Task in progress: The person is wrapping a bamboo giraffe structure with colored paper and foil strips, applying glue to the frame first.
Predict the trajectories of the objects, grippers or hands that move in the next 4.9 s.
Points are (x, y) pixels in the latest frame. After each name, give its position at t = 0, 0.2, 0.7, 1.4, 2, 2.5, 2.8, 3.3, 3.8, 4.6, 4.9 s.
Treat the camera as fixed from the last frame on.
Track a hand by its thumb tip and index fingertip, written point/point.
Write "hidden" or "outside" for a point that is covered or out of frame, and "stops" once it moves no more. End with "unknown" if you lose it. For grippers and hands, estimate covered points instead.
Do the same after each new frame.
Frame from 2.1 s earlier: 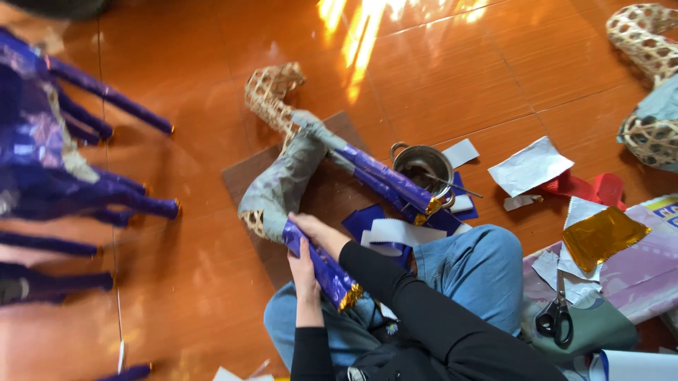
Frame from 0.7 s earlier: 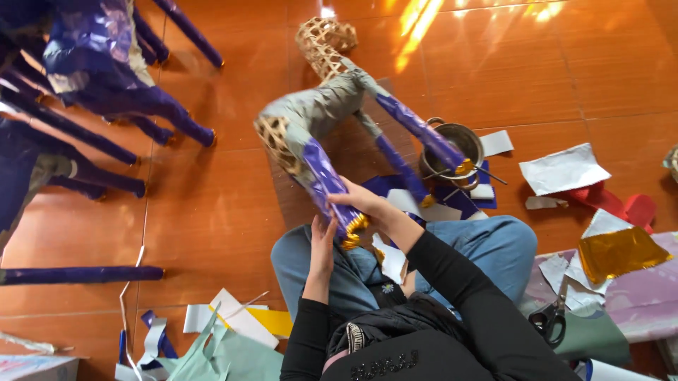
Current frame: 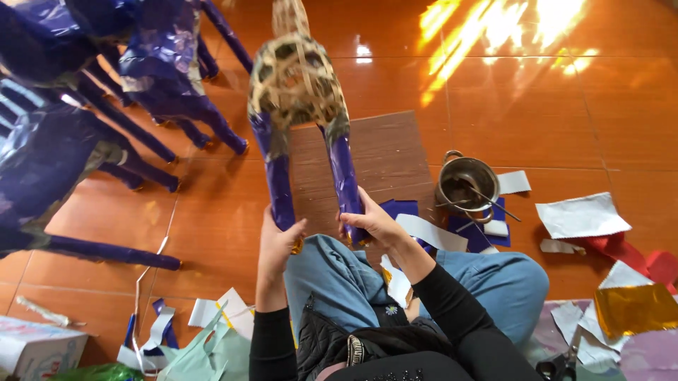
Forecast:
bamboo giraffe frame with purple legs: (297, 93) (296, 108) (307, 115) stops
long white-backed purple paper strip: (430, 233) (430, 233) (430, 233) (420, 222) (422, 235) (435, 213) (439, 218) (428, 250) (418, 285) (432, 272) (420, 257)
white-backed foil scrap: (396, 282) (396, 282) (396, 282) (396, 282) (396, 282) (554, 248) (549, 268) (579, 285) stops
left hand: (306, 221)/(283, 204) (312, 230)/(286, 209) (259, 232)/(253, 225) (375, 269)/(378, 252) (412, 247)/(410, 218) (409, 204)/(413, 177) (424, 199)/(435, 163) (434, 240)/(442, 195) (415, 270)/(412, 269) (436, 251)/(440, 231) (417, 251)/(427, 233)
right hand: (341, 216)/(343, 183) (338, 220)/(341, 186) (390, 203)/(386, 186) (413, 221)/(419, 202) (428, 243)/(436, 244) (566, 254)/(564, 260) (545, 264)/(548, 255) (436, 226)/(435, 228) (421, 266)/(422, 273) (460, 221)/(452, 226) (430, 238)/(424, 227)

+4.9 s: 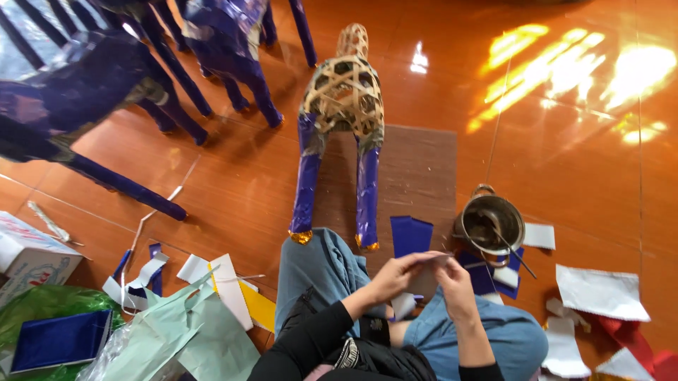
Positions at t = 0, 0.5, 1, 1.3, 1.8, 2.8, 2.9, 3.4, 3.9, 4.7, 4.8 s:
long white-backed purple paper strip: (422, 278) (422, 243) (401, 250) (404, 250) (405, 247) (404, 236) (404, 237) (403, 235) stops
thin glue brush: (512, 250) (512, 250) (512, 250) (509, 253) (507, 243) (421, 232) (421, 219) (421, 237) (418, 215) (391, 191) (398, 188)
left hand: (420, 272)/(434, 256) (400, 288)/(397, 273) (386, 280)/(378, 267) (389, 278)/(383, 267) (387, 275)/(383, 269) (397, 279)/(389, 266) (397, 283)/(390, 270) (394, 275)/(390, 267) (392, 281)/(388, 275) stops
right hand: (436, 263)/(433, 250) (448, 192)/(453, 189) (485, 272)/(511, 243) (509, 260)/(517, 263) (496, 258)/(508, 253) (433, 265)/(430, 245) (428, 250)/(427, 232) (432, 266)/(430, 248) (415, 220)/(415, 205) (395, 218)/(394, 206) (401, 220)/(400, 207)

